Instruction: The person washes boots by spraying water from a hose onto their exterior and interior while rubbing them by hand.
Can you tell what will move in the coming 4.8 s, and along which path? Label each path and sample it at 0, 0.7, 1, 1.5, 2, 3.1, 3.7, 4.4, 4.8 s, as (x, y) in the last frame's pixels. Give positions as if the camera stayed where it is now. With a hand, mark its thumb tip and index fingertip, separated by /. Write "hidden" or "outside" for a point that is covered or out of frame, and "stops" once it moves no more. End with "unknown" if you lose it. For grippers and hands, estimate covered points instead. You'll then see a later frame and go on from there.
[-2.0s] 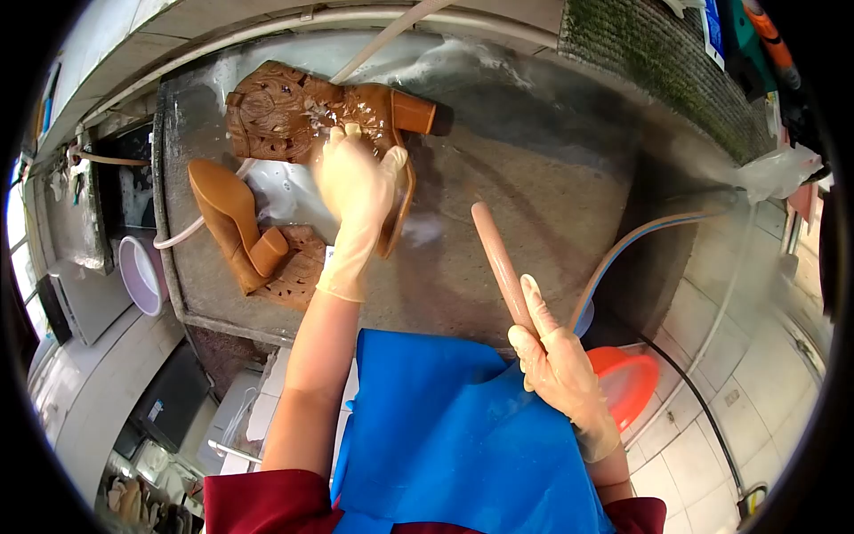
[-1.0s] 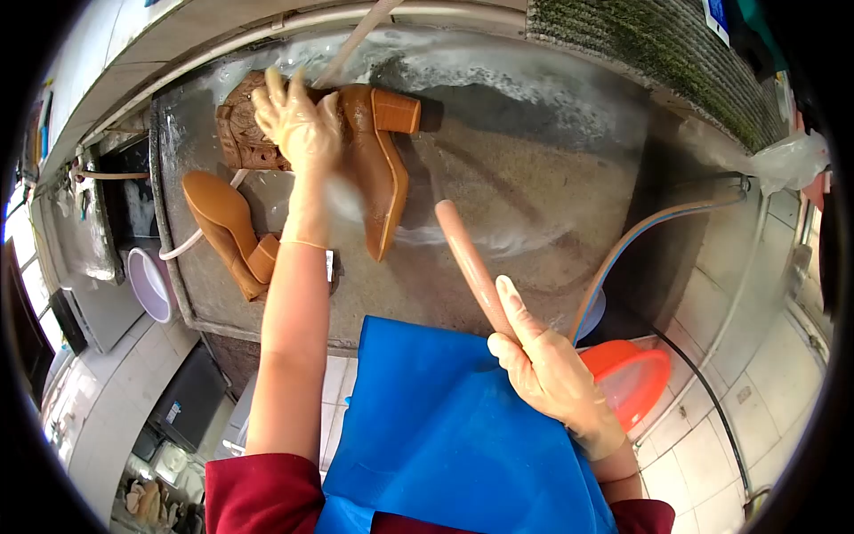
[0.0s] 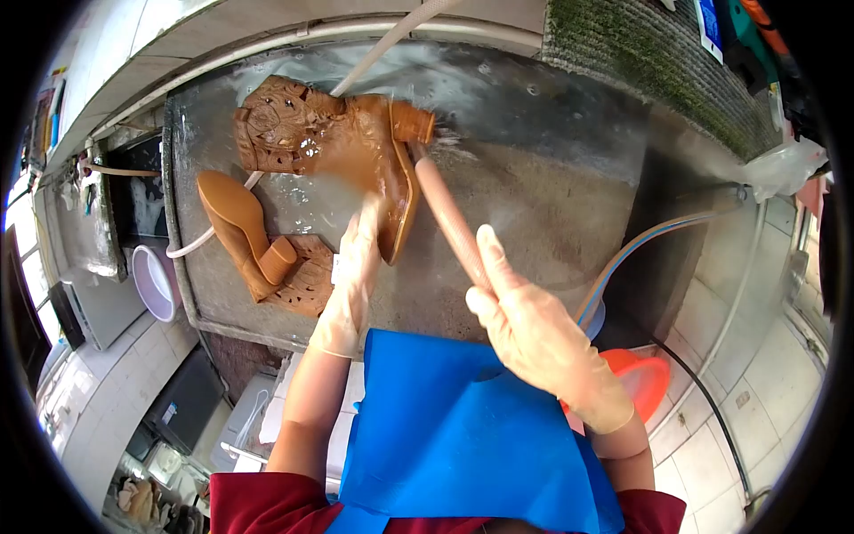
brown leather cut-out boot: (340, 139) (345, 153) (424, 170) (499, 213) (525, 204) (489, 153) (378, 149) (407, 184) (426, 205)
beige water hose with blue stripe: (464, 247) (462, 321) (541, 360) (640, 423) (602, 461) (594, 385) (581, 374) (568, 384) (591, 412)
left hand: (380, 201)/(372, 200) (399, 200)/(390, 170) (487, 228)/(426, 159) (566, 253)/(580, 227) (488, 422)/(573, 279) (434, 218)/(443, 165) (306, 172)/(323, 160) (485, 235)/(474, 222) (430, 255)/(421, 234)
right hand: (472, 300)/(489, 232) (480, 367)/(485, 305) (542, 405)/(555, 338) (629, 448)/(649, 403) (592, 478)/(614, 434) (591, 408)/(601, 369) (583, 398)/(588, 359) (575, 413)/(577, 370) (594, 438)/(595, 380)

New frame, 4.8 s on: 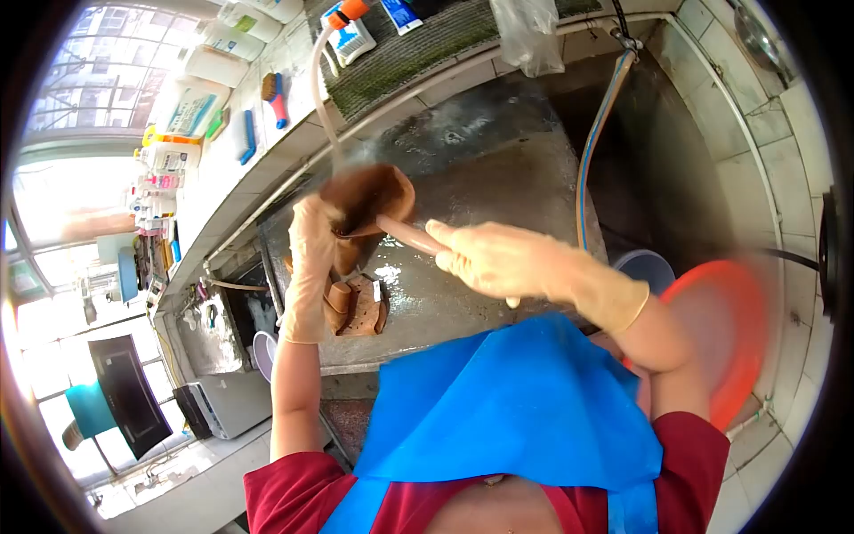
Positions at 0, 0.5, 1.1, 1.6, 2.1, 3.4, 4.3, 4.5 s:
brown leather cut-out boot: (363, 207) (445, 195) (498, 183) (498, 199) (498, 203) (496, 180) (499, 190) (499, 195)
beige water hose with blue stripe: (424, 242) (426, 147) (507, 141) (519, 143) (521, 156) (533, 110) (553, 162) (551, 161)
left hand: (330, 207)/(327, 202) (382, 152)/(383, 140) (493, 119)/(491, 116) (486, 134)/(489, 127) (492, 136)/(496, 131) (508, 107)/(503, 100) (512, 119)/(503, 118) (513, 127)/(505, 124)
right hand: (437, 260)/(429, 225) (445, 160)/(433, 149) (535, 135)/(534, 120) (554, 139)/(552, 123) (554, 158)/(552, 144) (566, 111)/(574, 99) (575, 169)/(575, 161) (576, 166)/(578, 154)

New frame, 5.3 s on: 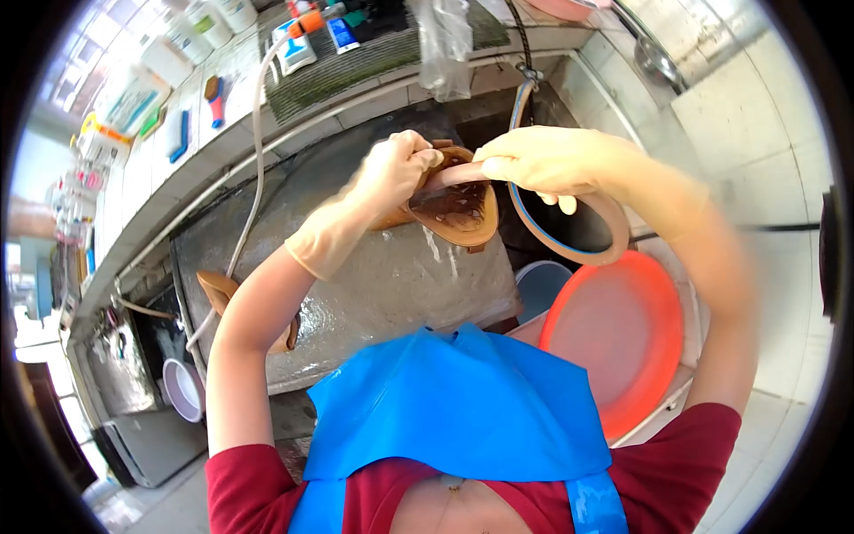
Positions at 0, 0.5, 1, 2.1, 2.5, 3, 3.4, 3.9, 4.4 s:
brown leather cut-out boot: (447, 207) (456, 219) (438, 199) (421, 195) (431, 172) (414, 155) (396, 149) (402, 156) (392, 175)
beige water hose with blue stripe: (467, 172) (467, 192) (470, 181) (532, 169) (544, 171) (550, 185) (566, 198) (562, 210) (562, 209)
left hand: (436, 153)/(426, 157) (439, 162)/(428, 164) (424, 139)/(412, 146) (408, 228)/(402, 179) (405, 212)/(398, 169) (397, 172)/(385, 153) (364, 156)/(363, 130) (348, 154)/(347, 136) (339, 230)/(333, 210)
right hand: (488, 166)/(488, 172) (490, 193)/(489, 203) (492, 186)/(456, 189) (453, 138)/(440, 146) (457, 132)/(463, 145) (513, 133)/(483, 126) (528, 141)/(522, 157) (526, 152)/(519, 168) (526, 156)/(509, 169)

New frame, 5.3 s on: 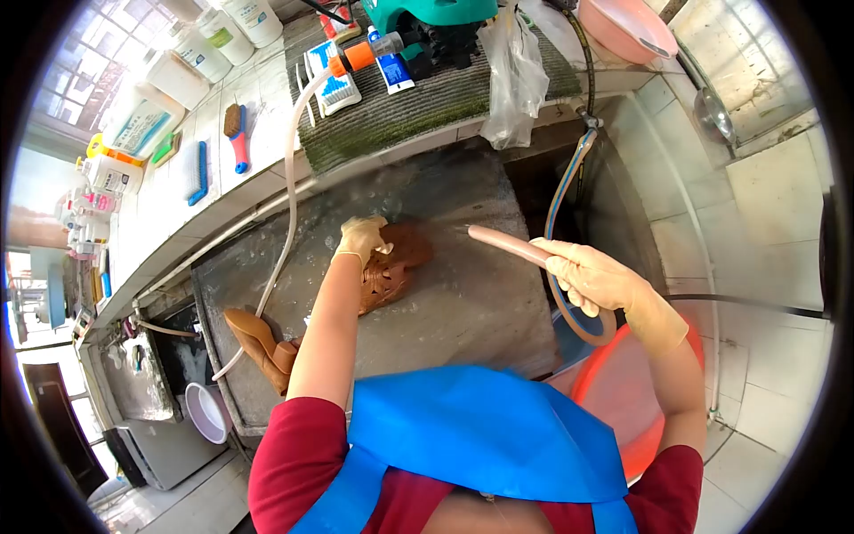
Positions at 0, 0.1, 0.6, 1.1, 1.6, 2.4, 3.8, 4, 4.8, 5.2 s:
brown leather cut-out boot: (392, 264) (385, 265) (373, 260) (430, 246) (441, 290) (432, 310) (444, 328) (447, 315) (520, 295) (531, 279)
beige water hose with blue stripe: (520, 248) (518, 251) (534, 230) (513, 221) (486, 264) (475, 281) (505, 343) (506, 347) (591, 307) (639, 290)
left hand: (389, 247)/(380, 229) (385, 245)/(377, 230) (374, 202)/(375, 206) (375, 250)/(384, 242) (414, 252)/(438, 247) (434, 284)/(400, 231) (433, 294)/(415, 285) (434, 297)/(420, 282) (521, 246)/(506, 223) (542, 232)/(530, 228)
right hand: (548, 262)/(535, 247) (547, 266)/(530, 250) (573, 243)/(548, 217) (573, 215)/(559, 222) (511, 274)/(509, 251) (487, 298)/(487, 266) (536, 351)/(512, 332) (548, 340)/(523, 328) (615, 342)/(601, 319) (653, 309)/(642, 286)

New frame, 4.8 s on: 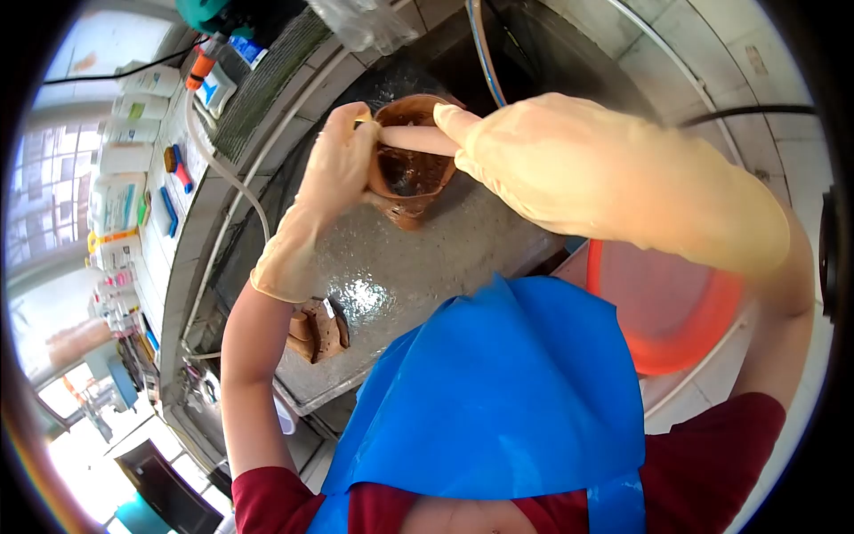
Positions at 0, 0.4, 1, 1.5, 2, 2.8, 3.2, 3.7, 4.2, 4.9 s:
brown leather cut-out boot: (411, 171) (422, 150) (378, 188) (358, 190) (359, 189) (413, 162) (445, 150) (454, 125) (438, 115) (444, 95)
beige water hose with blue stripe: (427, 139) (507, 92) (427, 144) (397, 193) (350, 201) (504, 167) (558, 163) (553, 152) (569, 139) (579, 140)
left hand: (371, 121)/(363, 110) (394, 98)/(397, 102) (341, 146)/(338, 126) (336, 191)/(321, 164) (329, 184)/(323, 154) (375, 191)/(409, 191) (411, 164)/(417, 181) (435, 140)/(436, 151) (403, 116)/(365, 119) (435, 91)/(348, 94)
right hand: (491, 169)/(468, 149) (540, 105)/(524, 89) (477, 145)/(455, 145) (458, 188)/(446, 187) (373, 224)/(392, 198) (415, 120)/(443, 120) (490, 101)/(503, 113) (500, 90)/(496, 105) (517, 81)/(518, 100) (526, 78)/(537, 101)

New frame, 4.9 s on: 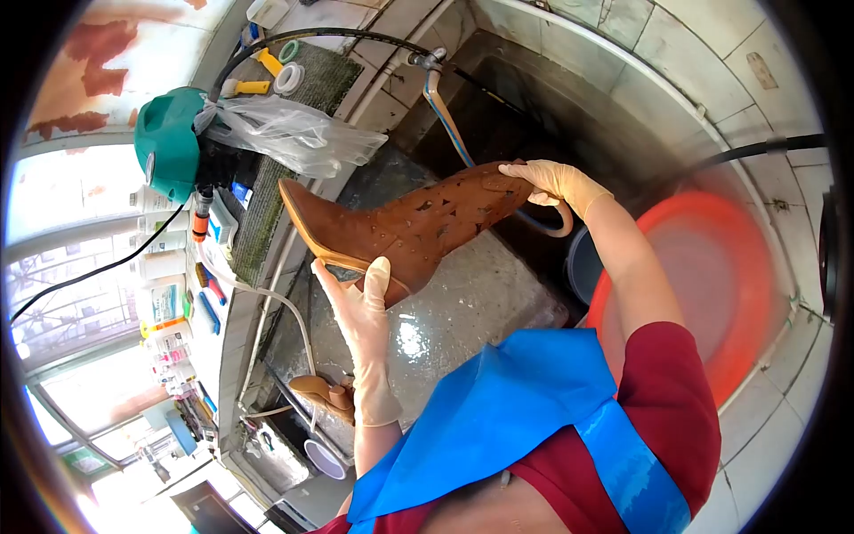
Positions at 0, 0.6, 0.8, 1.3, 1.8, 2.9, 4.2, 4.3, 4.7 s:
brown leather cut-out boot: (407, 230) (391, 236) (383, 260) (353, 339) (372, 374) (385, 360) (404, 354) (395, 358) (395, 350)
beige water hose with blue stripe: (564, 224) (569, 221) (517, 285) (390, 313) (410, 370) (381, 357) (360, 405) (355, 410) (387, 426)
left hand: (380, 261)/(318, 255) (333, 284)/(347, 260) (343, 282)/(371, 261) (319, 349)/(351, 357) (344, 373)/(350, 379) (347, 353)/(356, 360) (356, 337)/(380, 330) (343, 340)/(370, 329) (344, 340)/(367, 336)
right hand: (501, 167)/(517, 189) (448, 172)/(486, 192) (354, 253)/(413, 262) (350, 383)/(384, 376) (439, 386)/(431, 360) (428, 386)/(425, 350) (394, 428)/(372, 385) (380, 425)/(358, 388) (412, 444)/(400, 423)

